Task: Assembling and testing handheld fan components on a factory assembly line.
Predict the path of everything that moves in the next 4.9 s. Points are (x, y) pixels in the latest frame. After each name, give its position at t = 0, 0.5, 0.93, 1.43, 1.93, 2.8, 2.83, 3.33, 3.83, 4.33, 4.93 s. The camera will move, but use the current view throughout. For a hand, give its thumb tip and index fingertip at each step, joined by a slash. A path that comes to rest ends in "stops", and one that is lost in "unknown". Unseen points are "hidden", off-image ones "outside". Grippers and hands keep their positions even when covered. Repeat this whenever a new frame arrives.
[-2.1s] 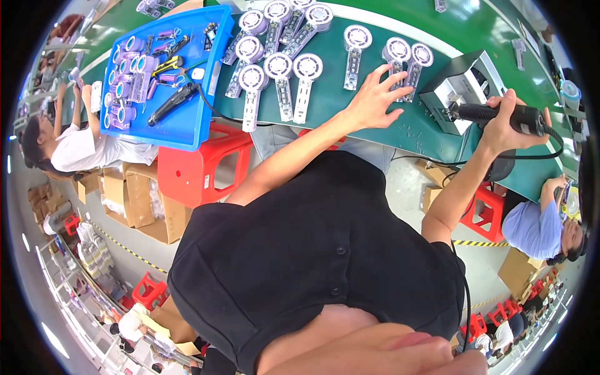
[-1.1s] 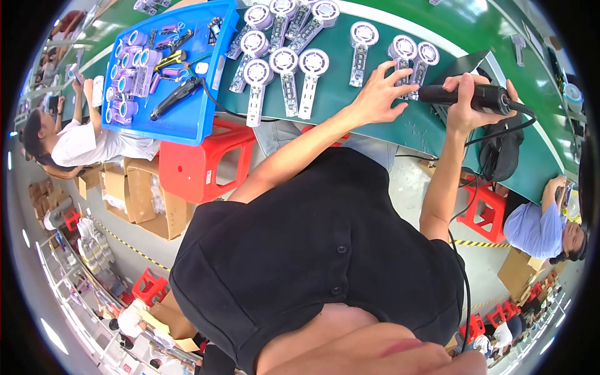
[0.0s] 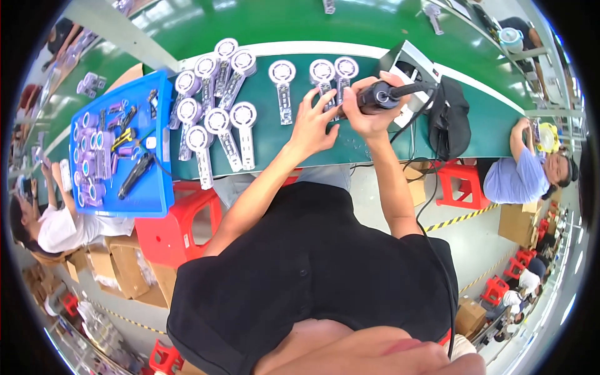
black electric screwdriver: (373, 98) (377, 95) (409, 112) (455, 146) (452, 103) (396, 98) (395, 98) (384, 102) (382, 110) (440, 96) (432, 91)
lilac handheld fan: (329, 6) (329, 6) (329, 6) outside (273, 33) (279, 45) stops
left hand: (336, 126)/(343, 106) (335, 125)/(342, 106) (338, 115)/(347, 85) (303, 11)/(301, 6) (264, 50)/(269, 45) (332, 124)/(337, 110) (331, 125)/(336, 111) (329, 127)/(334, 115) (331, 129)/(336, 116) (332, 131)/(336, 114) (333, 132)/(338, 108)
right hand: (342, 91)/(385, 72) (345, 88)/(387, 69) (404, 94)/(446, 90) (463, 132)/(494, 135) (447, 77)/(484, 79) (396, 75)/(434, 63) (394, 76)/(432, 63) (379, 82)/(420, 69) (371, 98)/(413, 81) (441, 68)/(478, 69) (432, 59)/(464, 56)

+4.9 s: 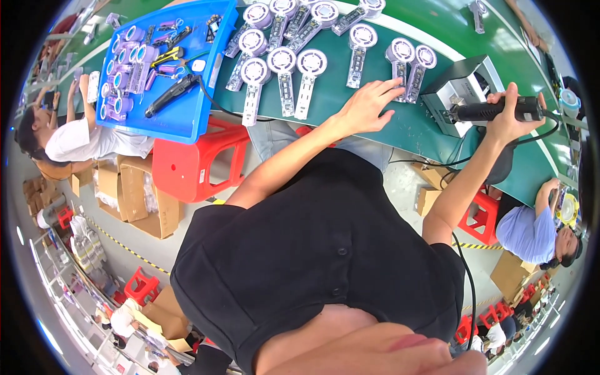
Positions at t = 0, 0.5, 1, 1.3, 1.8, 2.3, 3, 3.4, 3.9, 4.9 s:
black electric screwdriver: (497, 112) (501, 115) (470, 103) (451, 95) (443, 101) (446, 106) (507, 179) (512, 190) (517, 174) (501, 113)
lilac handheld fan: (399, 62) (399, 62) (399, 62) (399, 62) (399, 62) (400, 60) outside outside outside hidden
lilac handheld fan: (420, 68) (420, 68) (420, 68) (420, 68) (420, 68) (420, 68) outside outside outside hidden
lilac handheld fan: (360, 51) (360, 51) (360, 51) (360, 51) (360, 51) (360, 51) (360, 51) (360, 51) (360, 51) (387, 66)
lilac handheld fan: (477, 14) (477, 14) (477, 14) (477, 14) (477, 14) (477, 14) (477, 14) (497, 4) (497, 61) (415, 81)
left hand: (390, 113)/(404, 91) (390, 112)/(403, 91) (391, 112)/(404, 91) (392, 111)/(405, 92) (390, 108)/(402, 92) (394, 106)/(403, 88) (414, 13)/outside (441, 5)/outside (414, 58)/(415, 49) (393, 102)/(401, 85)
right hand: (507, 84)/(534, 94) (509, 89)/(540, 102) (476, 81)/(518, 84) (447, 72)/(494, 68) (429, 83)/(477, 81) (431, 87)/(480, 86) (517, 185)/(529, 182) (523, 198)/(539, 204) (537, 185)/(530, 177) (510, 88)/(533, 95)

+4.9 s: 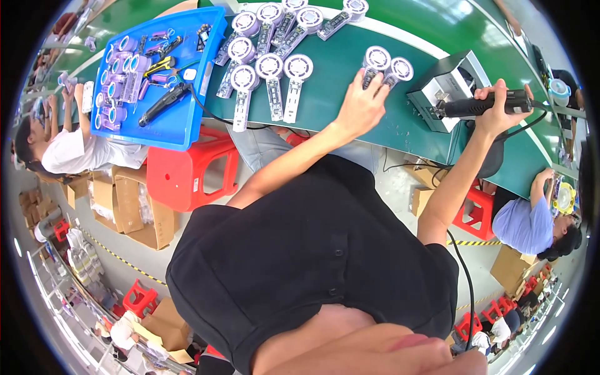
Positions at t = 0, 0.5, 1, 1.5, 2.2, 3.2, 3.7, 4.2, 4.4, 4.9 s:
black electric screwdriver: (487, 105) (455, 82) (451, 80) (448, 83) (489, 109) (459, 86) (435, 68) (432, 66) (429, 66) (497, 113)
left hand: (381, 103)/(388, 85) (385, 114)/(392, 97) (383, 116)/(393, 98) (384, 116)/(393, 99) (383, 115)/(392, 98) (385, 117)/(395, 97) stops
right hand: (495, 80)/(519, 85) (459, 60)/(497, 65) (455, 59)/(493, 62) (443, 61)/(482, 64) (495, 84)/(529, 97) (462, 63)/(506, 71) (426, 43)/(469, 42) (415, 45)/(456, 40) (415, 44)/(455, 41) (504, 86)/(534, 104)

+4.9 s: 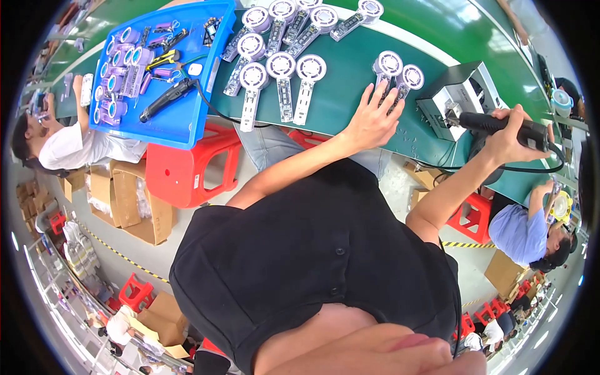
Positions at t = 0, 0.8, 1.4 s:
black electric screwdriver: (504, 128) (477, 106) (443, 66)
right hand: (513, 102)/(541, 121) (488, 86)/(519, 88) (439, 42)/(479, 41)

